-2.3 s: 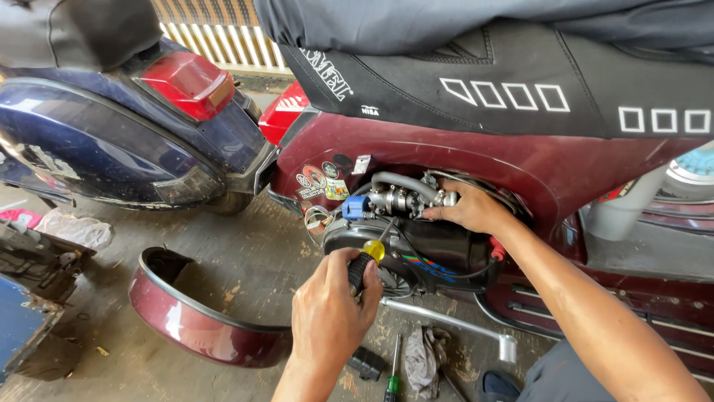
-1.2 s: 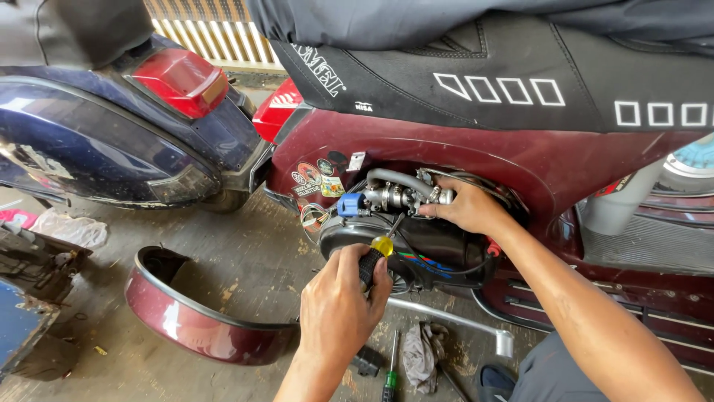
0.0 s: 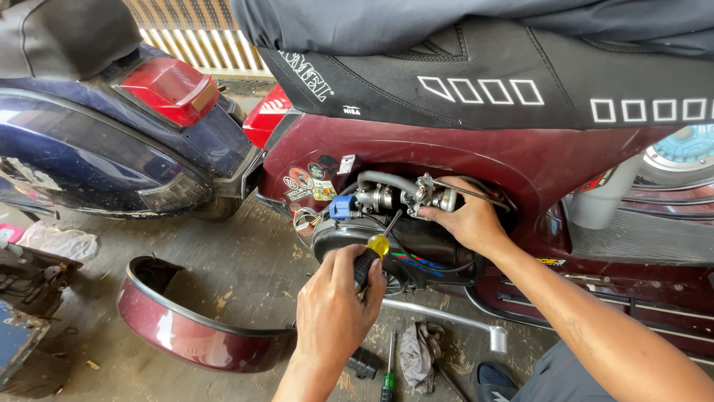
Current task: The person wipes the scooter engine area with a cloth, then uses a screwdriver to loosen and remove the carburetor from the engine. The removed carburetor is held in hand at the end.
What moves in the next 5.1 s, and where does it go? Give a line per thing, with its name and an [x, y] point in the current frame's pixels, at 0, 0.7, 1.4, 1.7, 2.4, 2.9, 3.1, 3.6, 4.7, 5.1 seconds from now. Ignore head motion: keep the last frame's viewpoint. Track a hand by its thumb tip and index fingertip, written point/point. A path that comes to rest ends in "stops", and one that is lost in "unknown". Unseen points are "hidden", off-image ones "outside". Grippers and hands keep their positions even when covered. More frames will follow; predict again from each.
yellow and black screwdriver: [376, 247] [379, 246] [386, 257] [394, 262] [408, 270] [414, 272] [416, 274] [415, 273] [410, 289] [424, 294]
silver carburetor: [430, 197] [437, 198] [456, 251] [467, 267] [471, 282] [471, 296] [464, 300] [462, 298] [470, 274] [467, 279]
left hand: [375, 263]/[358, 249] [377, 264]/[361, 249] [380, 275]/[366, 258] [388, 281]/[371, 262] [400, 289]/[387, 270] [404, 290]/[391, 271] [405, 290]/[392, 271] [403, 291]/[389, 271] [448, 297]/[420, 263] [460, 309]/[437, 276]
right hand: [423, 215]/[435, 183] [435, 216]/[447, 189] [468, 271]/[462, 232] [477, 289]/[471, 254] [478, 304]/[479, 266] [479, 322]/[495, 263] [474, 322]/[490, 271] [469, 319]/[487, 272] [480, 292]/[490, 250] [478, 295]/[486, 252]

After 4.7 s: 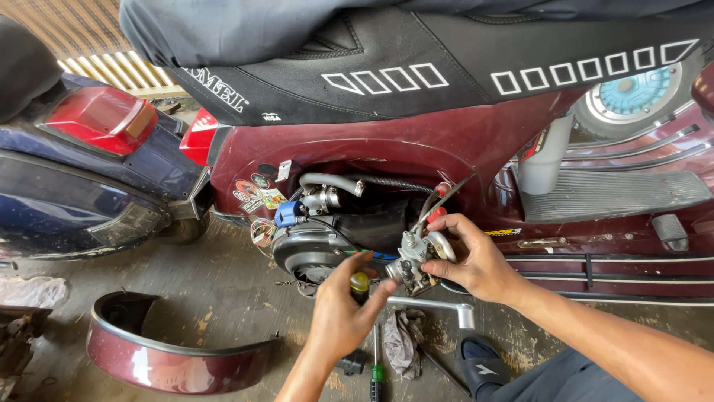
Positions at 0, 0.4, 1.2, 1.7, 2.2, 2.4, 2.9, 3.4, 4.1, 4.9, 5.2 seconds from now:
yellow and black screwdriver: [359, 284] [375, 285] [368, 285] [371, 288] [373, 289] stops
silver carburetor: [416, 258] [414, 263] [408, 265] [411, 272] [408, 278] stops
left hand: [394, 285]/[367, 256] [410, 293]/[386, 265] [404, 292]/[383, 271] [404, 300]/[384, 276] [403, 307]/[385, 279] [399, 306]/[386, 278] [402, 308]/[390, 281] [399, 308]/[389, 280] [394, 305]/[387, 280] stops
right hand: [427, 274]/[431, 231] [426, 277]/[429, 234] [433, 281]/[430, 238] [427, 286]/[418, 244] [428, 290]/[437, 251] [427, 291]/[434, 251] stops

